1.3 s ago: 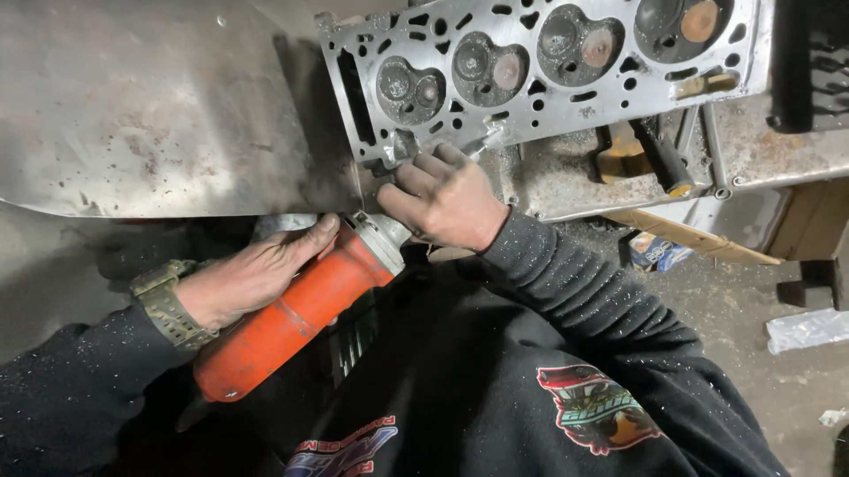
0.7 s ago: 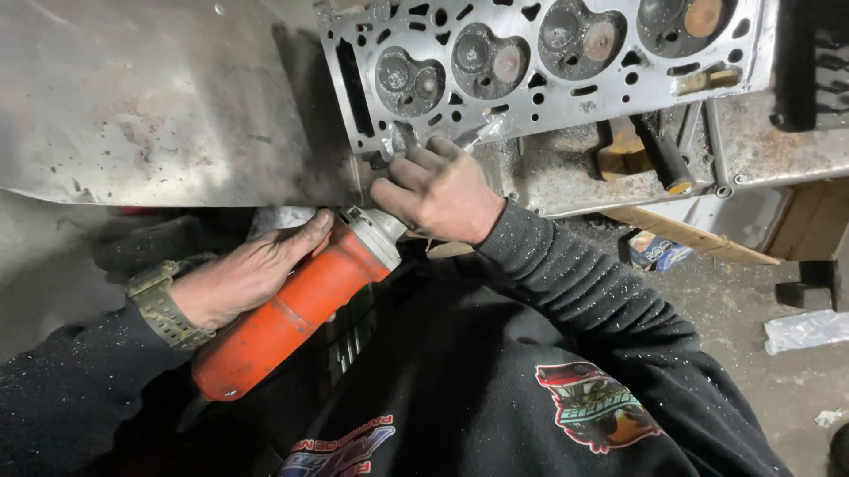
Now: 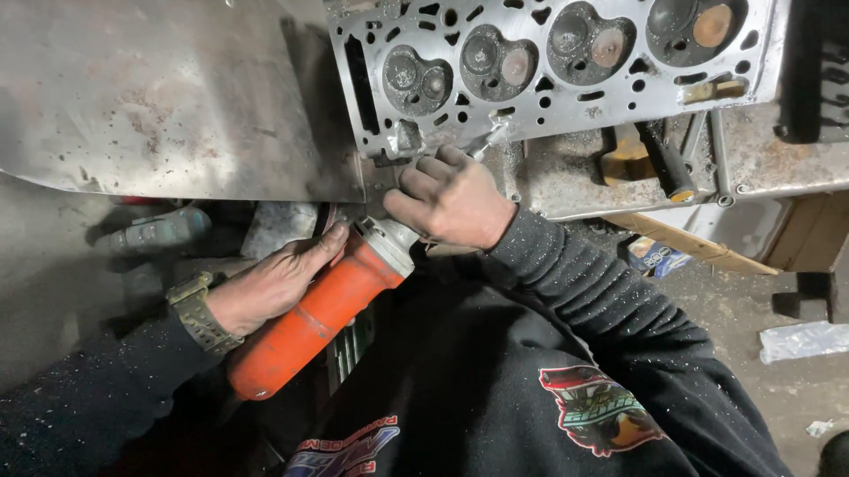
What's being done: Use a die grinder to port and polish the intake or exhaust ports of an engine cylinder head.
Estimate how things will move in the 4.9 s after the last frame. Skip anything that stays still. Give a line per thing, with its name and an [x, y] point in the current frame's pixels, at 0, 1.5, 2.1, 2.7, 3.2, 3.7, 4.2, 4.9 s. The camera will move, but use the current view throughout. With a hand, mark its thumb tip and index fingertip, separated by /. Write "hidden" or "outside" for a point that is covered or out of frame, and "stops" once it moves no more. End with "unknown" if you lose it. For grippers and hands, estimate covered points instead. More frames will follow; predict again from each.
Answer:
orange die grinder: [338, 294] [411, 324] [422, 330] [428, 329] [416, 328] [418, 331] [427, 337] [420, 331]
left hand: [352, 227]/[347, 297] [395, 349]/[380, 288] [402, 341]/[386, 290] [422, 369]/[394, 292] [405, 362]/[386, 293] [387, 329]/[395, 279] [391, 305]/[418, 294] [417, 373]/[390, 290]
right hand: [387, 194]/[407, 203] [416, 228]/[408, 235] [421, 229]/[410, 240] [422, 237]/[410, 242] [415, 237]/[401, 242] [415, 238]/[422, 239] [425, 241]/[436, 241] [419, 242]/[430, 242]

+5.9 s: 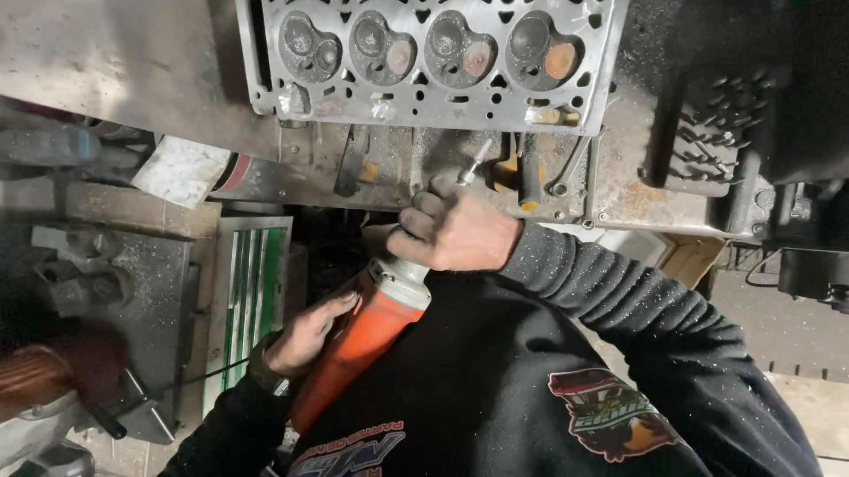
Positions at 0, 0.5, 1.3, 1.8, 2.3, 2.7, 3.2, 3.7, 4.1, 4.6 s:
orange die grinder: [378, 318] [408, 311] [400, 269] [415, 255] [432, 270] [454, 293] [431, 303] [419, 301] [418, 303] [406, 301]
left hand: [335, 314]/[357, 301] [372, 302]/[391, 292] [361, 248]/[388, 239] [401, 208]/[425, 237] [417, 226]/[444, 248] [424, 254]/[465, 269] [401, 267]/[431, 269] [391, 289]/[395, 264] [385, 289]/[397, 265] [377, 312]/[380, 268]
right hand: [393, 226]/[412, 236] [435, 229]/[456, 234] [455, 173]/[459, 177] [466, 163]/[476, 165] [455, 179]/[463, 174] [451, 202]/[450, 192] [439, 203]/[437, 199] [439, 193]/[435, 199] [435, 200]/[430, 197] [431, 195]/[433, 197]

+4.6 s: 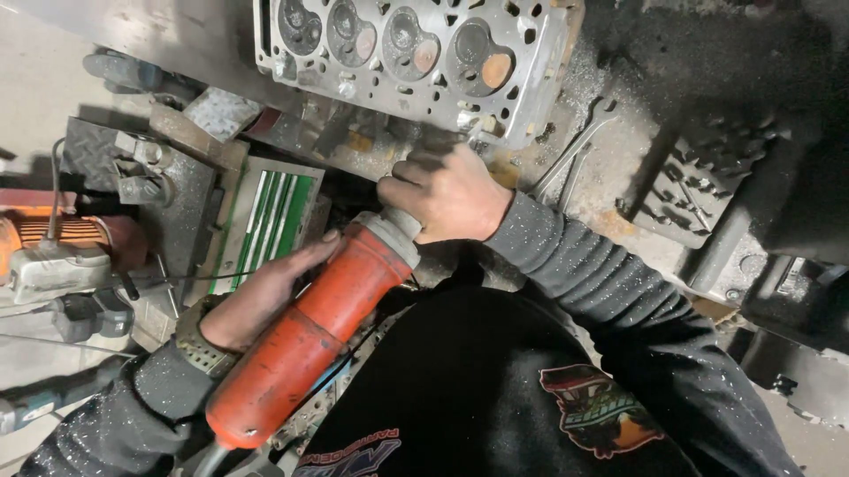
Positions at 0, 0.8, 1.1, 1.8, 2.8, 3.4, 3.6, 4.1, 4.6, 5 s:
orange die grinder: [346, 286] [344, 274] [342, 274] [360, 292] [364, 288] [367, 277] [366, 274] [384, 274] [382, 263] [399, 235]
left hand: [322, 288]/[339, 245] [315, 257]/[340, 241] [322, 267]/[339, 233] [349, 240]/[379, 250] [350, 248]/[380, 252] [357, 230]/[378, 238] [356, 228]/[375, 240] [381, 232]/[399, 235] [376, 212]/[394, 208] [414, 179]/[433, 205]
right hand: [388, 194]/[395, 194] [382, 189]/[394, 189] [388, 184]/[398, 187] [394, 201]/[413, 195] [413, 201]/[426, 194] [414, 199]/[431, 188] [411, 187]/[430, 186] [429, 193]/[448, 188] [448, 195]/[469, 184] [489, 175]/[509, 168]

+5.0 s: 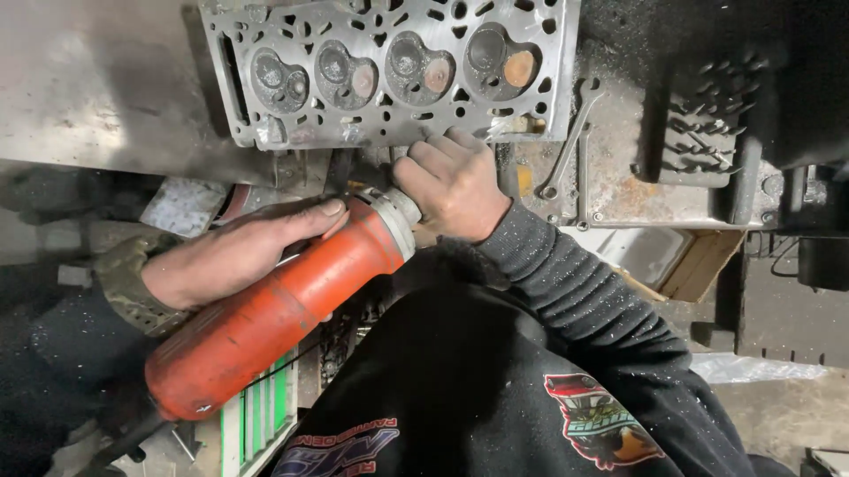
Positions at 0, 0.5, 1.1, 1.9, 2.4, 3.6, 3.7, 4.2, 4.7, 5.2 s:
orange die grinder: [332, 268] [342, 279] [395, 330] [401, 356] [379, 369] [317, 212] [319, 203] [315, 199] [261, 216] [267, 219]
left hand: [326, 213]/[361, 232] [320, 230]/[352, 229] [348, 295]/[384, 283] [408, 379]/[403, 343] [377, 397]/[375, 343] [311, 215]/[280, 203] [314, 204]/[275, 185] [316, 194]/[266, 177] [235, 197]/[194, 171] [165, 59]/[192, 55]
right hand: [390, 188]/[410, 176] [373, 206]/[402, 189] [363, 248]/[392, 230] [360, 292]/[383, 285] [332, 318]/[353, 314] [472, 212]/[476, 201] [481, 210]/[485, 198] [516, 173]/[525, 133] [528, 145]/[570, 98] [594, 73]/[597, 58]

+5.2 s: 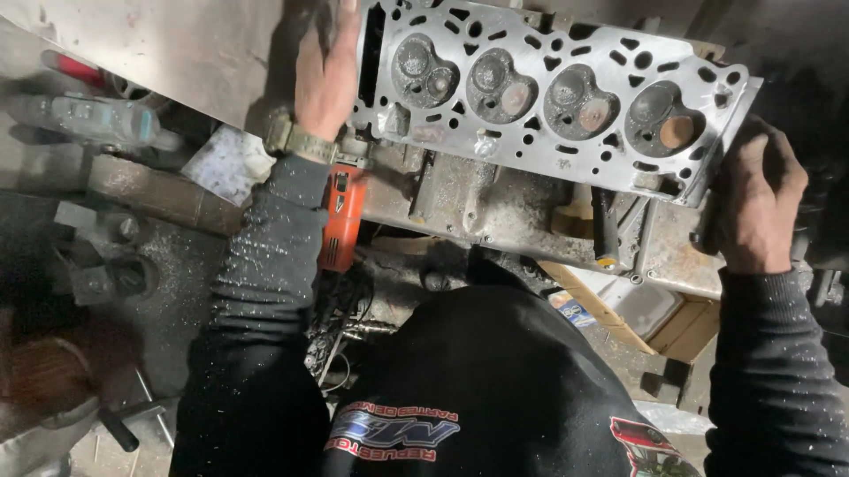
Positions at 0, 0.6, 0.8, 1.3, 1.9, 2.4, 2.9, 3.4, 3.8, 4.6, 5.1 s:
orange die grinder: [345, 196] [345, 196] [336, 198] [356, 230] [467, 275] [698, 374] [783, 344] [770, 345] [757, 351] [762, 362] [754, 364]
left hand: [348, 15]/[346, 18] [325, 115]/[319, 82] [366, 163]/[315, 134] [376, 216]/[338, 205] [464, 305]/[411, 228] [692, 275]/[683, 283] [754, 265]/[744, 233] [732, 267]/[749, 244] [740, 269]/[728, 249] [741, 275]/[744, 262] [735, 276]/[743, 264]
right hand: [748, 135]/[734, 123] [758, 99]/[743, 82] [725, 98]/[740, 63] [681, 112]/[743, 56] [448, 317]/[460, 239] [709, 394]/[697, 312] [755, 342]/[745, 270] [754, 340]/[751, 291] [739, 346]/[726, 300] [753, 358]/[745, 310] [741, 360]/[731, 306]

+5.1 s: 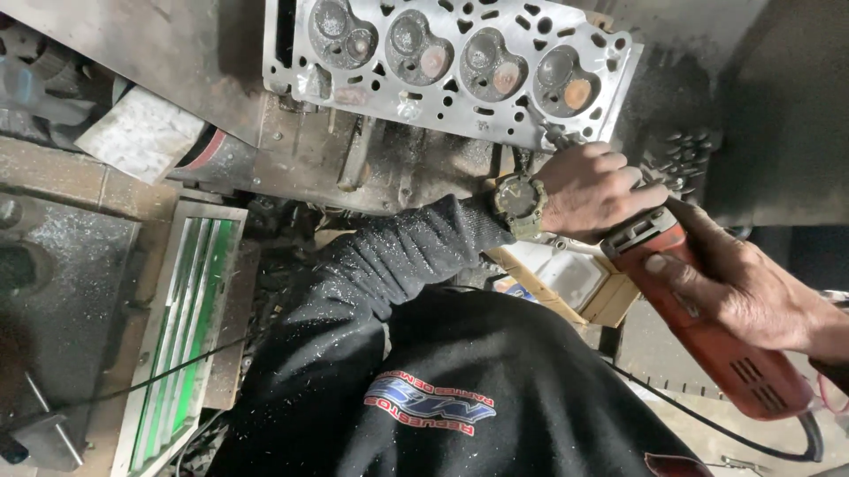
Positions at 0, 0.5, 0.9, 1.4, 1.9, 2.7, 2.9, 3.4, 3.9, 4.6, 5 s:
orange die grinder: [671, 273] [659, 287] [674, 283] [669, 287] [663, 302] [665, 306] [660, 306] [648, 308] [631, 312] [599, 274] [550, 225]
left hand: [650, 194]/[656, 182] [655, 215]/[636, 199] [652, 203]/[669, 190] [655, 210]/[669, 191] [653, 223]/[650, 211] [656, 239]/[656, 219] [654, 240]/[652, 220] [643, 235]/[649, 222] [630, 236]/[641, 228] [577, 279]/[577, 208] [547, 228]/[558, 176]
right hand: [662, 264]/[650, 222] [656, 280]/[643, 228] [669, 276]/[657, 230] [666, 284]/[669, 228] [654, 296]/[662, 234] [655, 297]/[668, 232] [654, 299]/[665, 233] [648, 304]/[658, 244] [633, 301]/[658, 248] [602, 271]/[638, 217] [568, 235]/[612, 185]

